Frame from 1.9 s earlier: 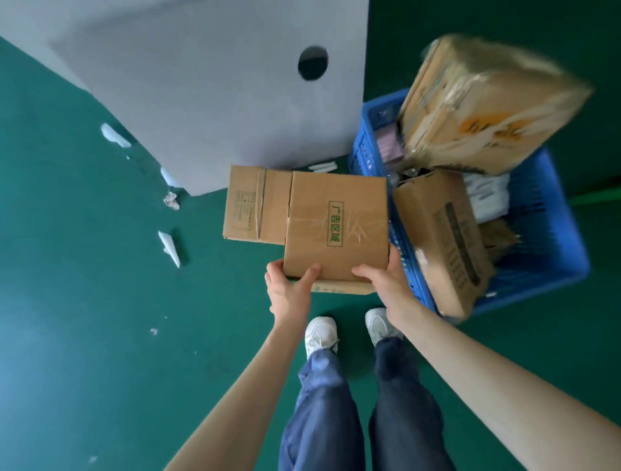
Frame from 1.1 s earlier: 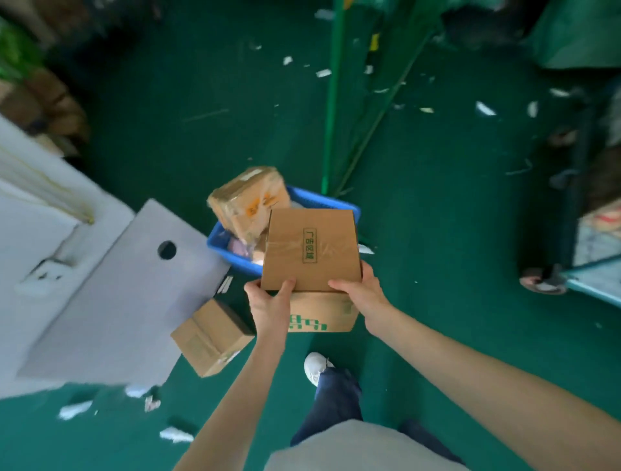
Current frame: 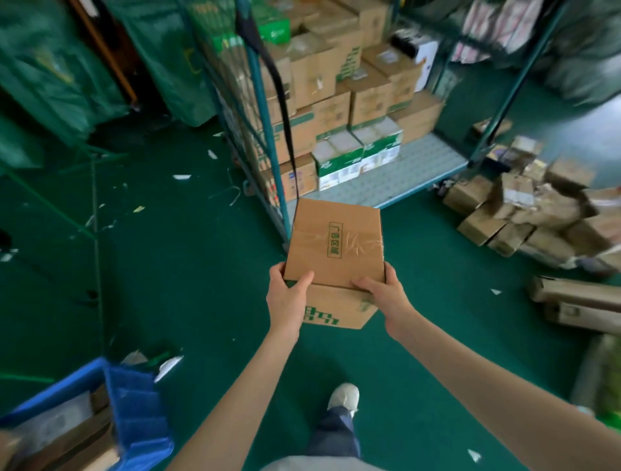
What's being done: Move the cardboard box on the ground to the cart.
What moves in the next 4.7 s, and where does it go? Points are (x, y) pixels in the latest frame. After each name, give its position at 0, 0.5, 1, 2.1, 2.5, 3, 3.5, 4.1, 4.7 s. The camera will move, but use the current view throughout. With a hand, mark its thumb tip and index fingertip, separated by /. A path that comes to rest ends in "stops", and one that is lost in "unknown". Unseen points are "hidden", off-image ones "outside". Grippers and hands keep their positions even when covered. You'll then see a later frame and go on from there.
brown cardboard box with green print: (335, 258) (389, 168) (426, 101) (403, 15) (390, 25) (395, 28) (375, 37) (371, 33) (371, 33)
left hand: (308, 269)/(292, 261) (376, 164)/(362, 159) (421, 98)/(407, 96) (405, 5)/(391, 4) (402, 10)/(388, 5) (396, 28)/(377, 33) (374, 35)/(362, 51) (372, 31)/(372, 34) (365, 75)/(361, 81)
right hand: (353, 277)/(374, 260) (409, 175)/(420, 170) (448, 101)/(454, 94) (425, 20)/(422, 13) (416, 27)/(413, 31) (428, 12)/(421, 22) (399, 23)/(399, 32) (393, 25)/(393, 32) (377, 58)/(375, 65)

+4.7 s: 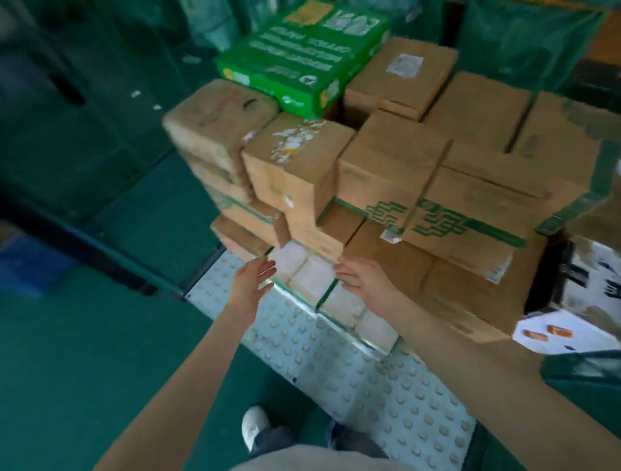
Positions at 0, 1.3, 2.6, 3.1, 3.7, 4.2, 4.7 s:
left hand: (262, 262)/(269, 261) outside outside outside outside outside outside
right hand: (338, 259)/(337, 262) outside outside outside outside outside outside

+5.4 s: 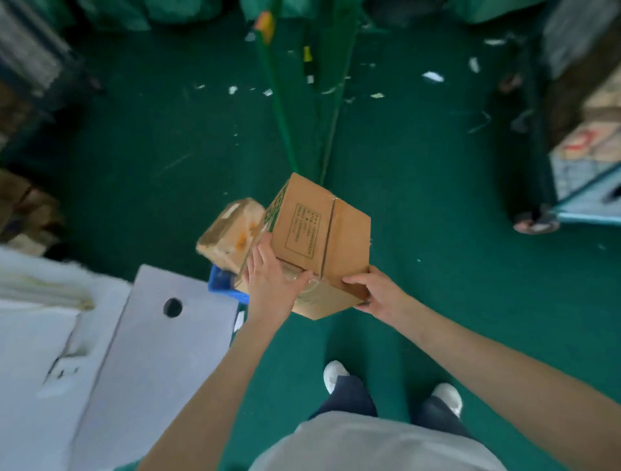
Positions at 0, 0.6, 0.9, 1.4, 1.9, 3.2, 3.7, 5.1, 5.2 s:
taped brown cardboard box with torn label: (310, 246) outside outside outside outside outside outside outside outside
left hand: (312, 271)/(266, 233) outside outside outside outside outside outside outside outside
right hand: (340, 281)/(347, 268) outside outside outside outside outside outside outside outside

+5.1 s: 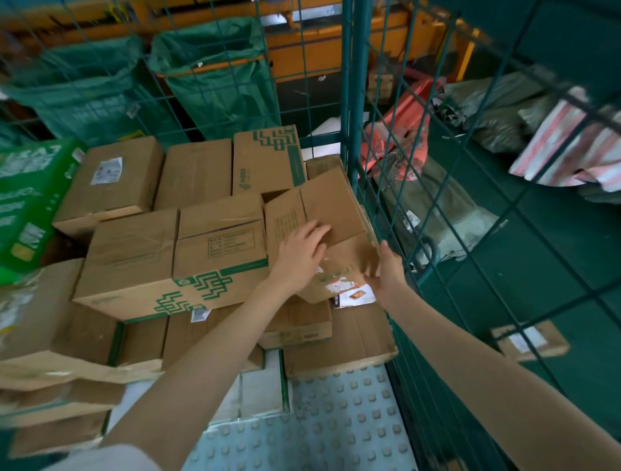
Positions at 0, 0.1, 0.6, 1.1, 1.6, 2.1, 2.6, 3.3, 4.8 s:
taped brown cardboard box with torn label: (320, 233) (322, 233) (310, 223) (313, 224) (315, 234) (315, 234) (315, 234) hidden hidden
left hand: (323, 242)/(325, 222) (311, 248)/(287, 231) (295, 245)/(281, 222) (287, 241)/(271, 222) (238, 278)/(246, 279) (168, 341)/(183, 340) (218, 436)/(226, 444) outside unknown
right hand: (381, 242)/(384, 251) (378, 233)/(377, 243) (354, 221)/(351, 230) (347, 235)/(357, 241) (322, 288)/(322, 290) (256, 363)/(251, 356) outside outside unknown

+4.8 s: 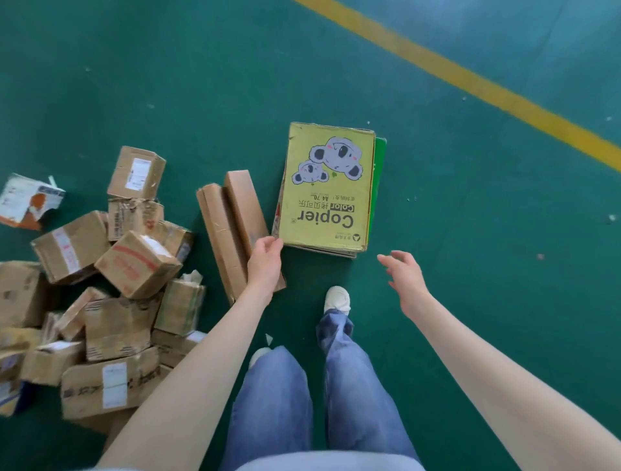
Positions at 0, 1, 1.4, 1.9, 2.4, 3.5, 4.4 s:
yellow Copier paper box with koalas: (328, 187) (328, 186) (350, 189) (424, 213) (545, 419) outside hidden
left hand: (277, 237)/(278, 238) (291, 226)/(274, 230) (295, 211)/(279, 219) (352, 204)/(331, 214) (477, 371)/(440, 339) outside unknown
right hand: (379, 256)/(389, 252) (357, 229)/(364, 238) (386, 229)/(386, 244) (449, 283)/(427, 303) outside outside unknown

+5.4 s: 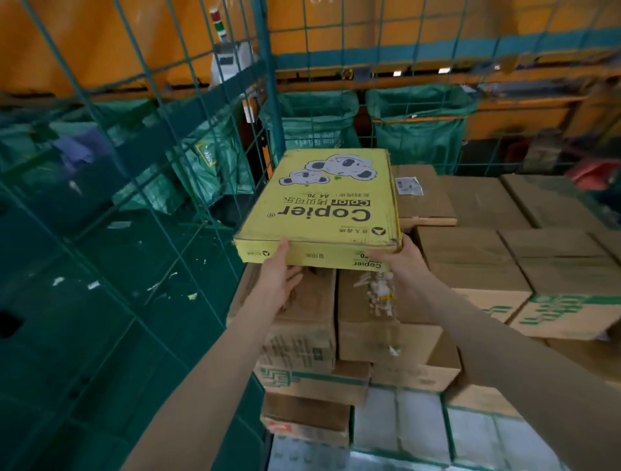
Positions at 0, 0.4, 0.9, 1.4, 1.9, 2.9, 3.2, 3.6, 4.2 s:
yellow Copier paper box with koalas: (322, 206) (314, 182) (315, 179) (330, 196) hidden hidden hidden hidden hidden
left hand: (288, 239)/(286, 247) (287, 226)/(290, 223) (284, 223)/(280, 223) (404, 305)/(412, 311) outside unknown
right hand: (364, 253)/(383, 238) (360, 225)/(379, 217) (364, 226)/(373, 219) (503, 362)/(494, 359) outside unknown

